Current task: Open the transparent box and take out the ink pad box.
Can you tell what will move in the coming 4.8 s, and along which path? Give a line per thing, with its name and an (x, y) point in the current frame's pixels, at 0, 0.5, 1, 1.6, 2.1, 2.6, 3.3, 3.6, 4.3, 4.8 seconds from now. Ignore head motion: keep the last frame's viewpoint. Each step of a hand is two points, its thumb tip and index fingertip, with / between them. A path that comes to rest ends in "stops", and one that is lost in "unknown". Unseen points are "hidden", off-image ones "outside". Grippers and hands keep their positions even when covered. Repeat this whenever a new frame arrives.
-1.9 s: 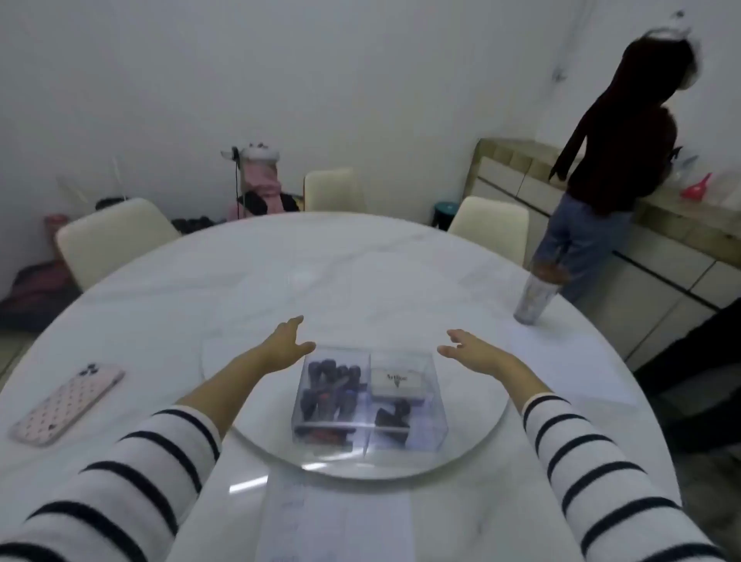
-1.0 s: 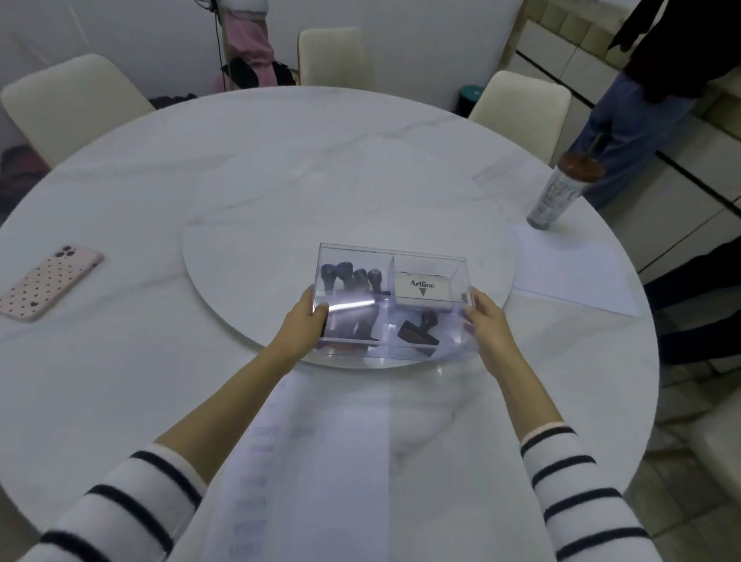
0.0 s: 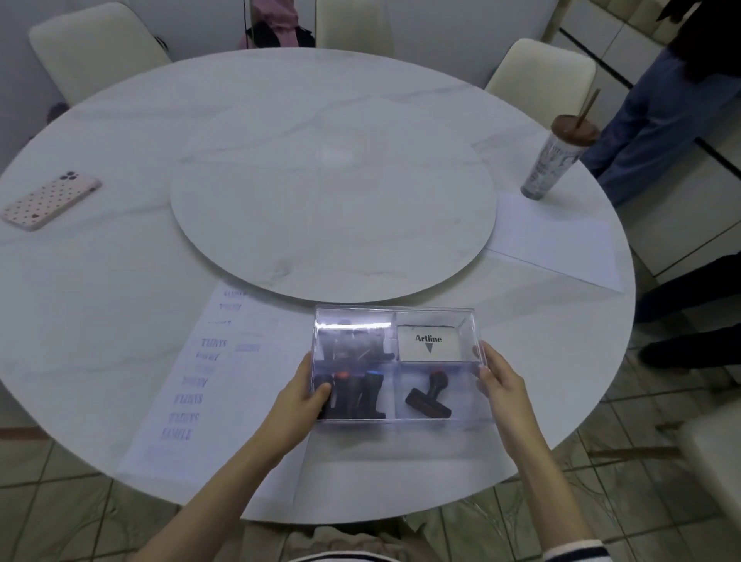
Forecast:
clear plastic compartment box: (396, 367) (396, 369) (396, 369) (396, 369) (396, 369) (394, 360) (392, 348) stops
clear plastic lid: (397, 363) (402, 352) (389, 245) (376, 259) stops
Artline ink pad: (430, 343) (430, 343) (430, 343) (430, 343) (430, 343) (430, 343) (430, 343) (430, 343) (410, 322) (409, 322)
left hand: (324, 379)/(329, 344) (330, 369)/(319, 328) (322, 247)/(313, 229) (317, 264)/(300, 242) (309, 343)/(305, 314) (317, 372)/(306, 335) (289, 354)/(293, 331) (282, 388)/(272, 346) (292, 396)/(276, 353) (280, 398)/(279, 368)
right hand: (483, 367)/(480, 341) (495, 359)/(489, 326) (458, 264)/(463, 235) (432, 265)/(442, 240) (476, 333)/(480, 307) (470, 356)/(468, 332) (428, 319)/(411, 308) (414, 311)/(404, 308) (425, 319)/(405, 306) (424, 317)/(407, 304)

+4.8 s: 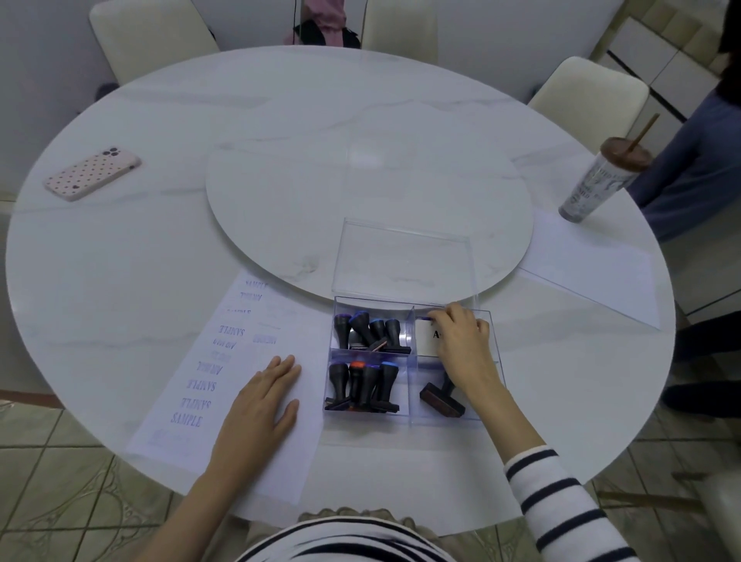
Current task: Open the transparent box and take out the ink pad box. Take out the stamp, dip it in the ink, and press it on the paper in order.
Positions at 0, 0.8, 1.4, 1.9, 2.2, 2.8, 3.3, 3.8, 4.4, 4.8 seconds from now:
Artline ink pad: (445, 337) (394, 436) (357, 490) (362, 490) (364, 488) (372, 495) (373, 491) (372, 482) stops
large black stamp with red top: (442, 397) (442, 397) (442, 397) (442, 397) (442, 397) (442, 397) (442, 397) (441, 404) (461, 396) (365, 491)
left hand: (295, 399)/(297, 366) (294, 399)/(297, 364) (289, 402)/(295, 375) (323, 486)/(330, 439) (332, 496)/(334, 433) (337, 518)/(338, 458) (336, 520)/(336, 460) (336, 520)/(335, 459) (307, 493)/(327, 450) (214, 389)/(231, 362)
right hand: (451, 332)/(434, 316) (399, 417)/(389, 397) (365, 452)/(358, 442) (376, 519)/(379, 457) (384, 502)/(389, 462) (421, 450)/(418, 442) (462, 373)/(464, 369) (449, 366)/(464, 374) (473, 376)/(492, 352) (385, 488)/(400, 460)

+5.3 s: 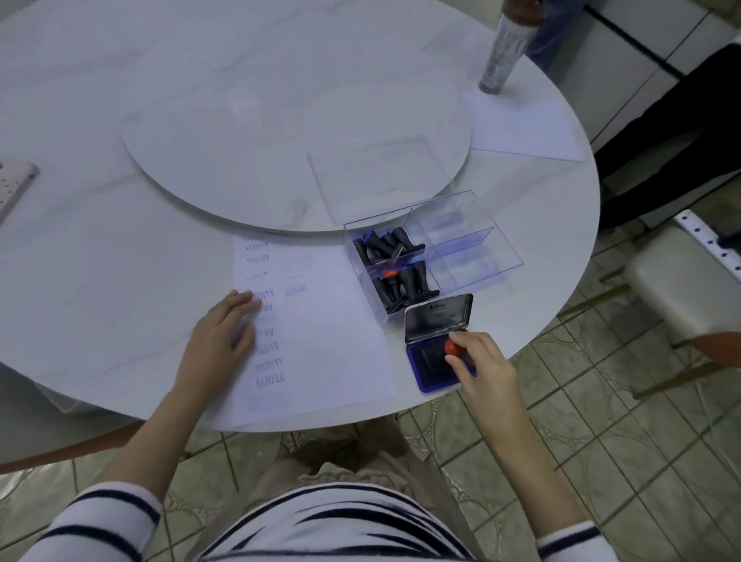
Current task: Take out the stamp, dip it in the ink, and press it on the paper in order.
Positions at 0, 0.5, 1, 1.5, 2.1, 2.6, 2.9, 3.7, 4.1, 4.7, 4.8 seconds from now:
large black stamp with red top: (443, 355) (445, 354) (442, 352) (444, 352) (276, 294) (274, 294) (275, 294) (473, 253) (457, 256) stops
right hand: (450, 358)/(449, 337) (449, 351)/(453, 338) (449, 349)/(453, 336) (448, 349)/(456, 335) (292, 291)/(301, 284) (292, 291)/(298, 288) (292, 291)/(299, 287) (481, 242)/(482, 237) (429, 230)/(428, 220) (384, 230)/(385, 218) (391, 233)/(392, 217)

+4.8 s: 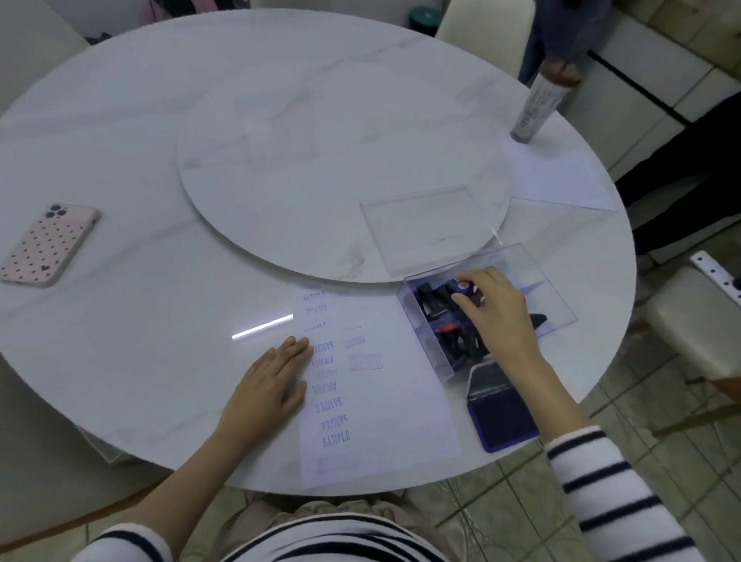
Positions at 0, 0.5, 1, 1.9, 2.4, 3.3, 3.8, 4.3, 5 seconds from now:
black stamp with blue and white top: (459, 291) (518, 401) (505, 413) (368, 377) (367, 379) (531, 325) (538, 327) stops
black stamp with blue top: (481, 335) (481, 335) (481, 335) (481, 335) (481, 335) (481, 335) (478, 331) (499, 322) (526, 416)
right hand: (459, 294)/(459, 278) (520, 401)/(524, 388) (505, 417)/(509, 405) (362, 374)/(371, 372) (360, 380)/(369, 377) (517, 292)/(515, 280) (472, 319)/(479, 311) (504, 318)/(504, 302) (530, 416)/(531, 396)

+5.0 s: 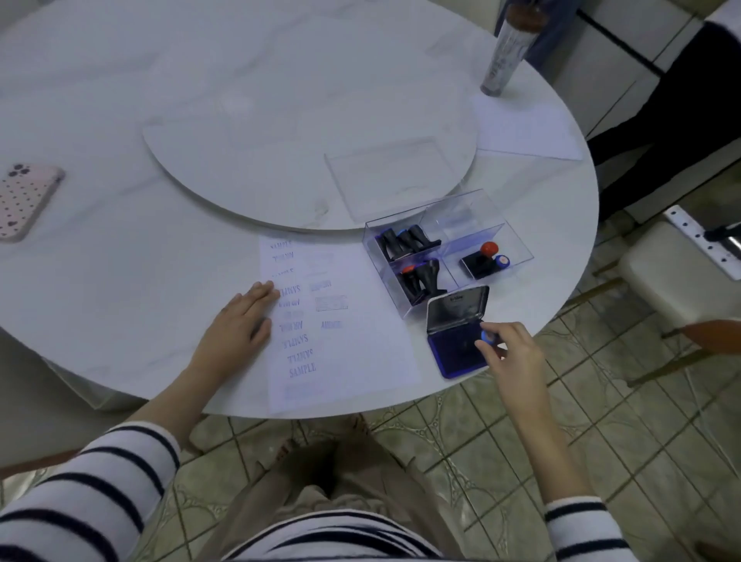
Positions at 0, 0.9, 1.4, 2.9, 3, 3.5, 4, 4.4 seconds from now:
black stamp with blue top: (478, 342) (474, 340) (359, 335) (438, 241) (464, 218) (457, 226) hidden hidden
right hand: (483, 343)/(484, 325) (477, 340)/(478, 327) (361, 333)/(364, 324) (448, 235)/(451, 224) (469, 214)/(472, 203) (455, 213)/(451, 211) (415, 229)/(417, 224) (418, 227)/(418, 216)

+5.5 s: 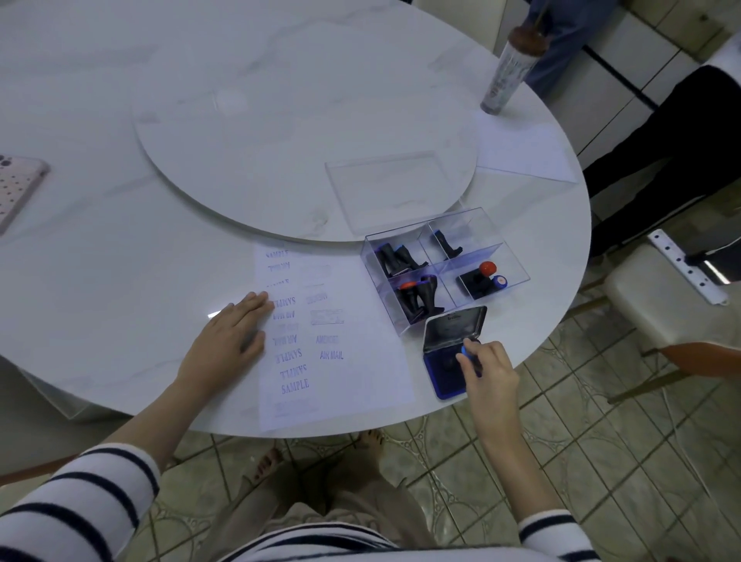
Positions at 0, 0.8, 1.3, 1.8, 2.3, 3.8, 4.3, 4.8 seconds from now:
black stamp with blue top: (463, 357) (359, 349) (329, 366) (337, 356) (465, 223) (456, 238) stops
black stamp with light blue top: (405, 258) (405, 258) (405, 258) (405, 258) (405, 258) (474, 340) (459, 365) (458, 364)
right hand: (463, 358)/(466, 341) (363, 348)/(364, 334) (329, 370)/(330, 358) (347, 343)/(348, 334) (468, 211)/(464, 204) (472, 341)/(478, 329) (456, 365)/(460, 359) (455, 363)/(461, 363)

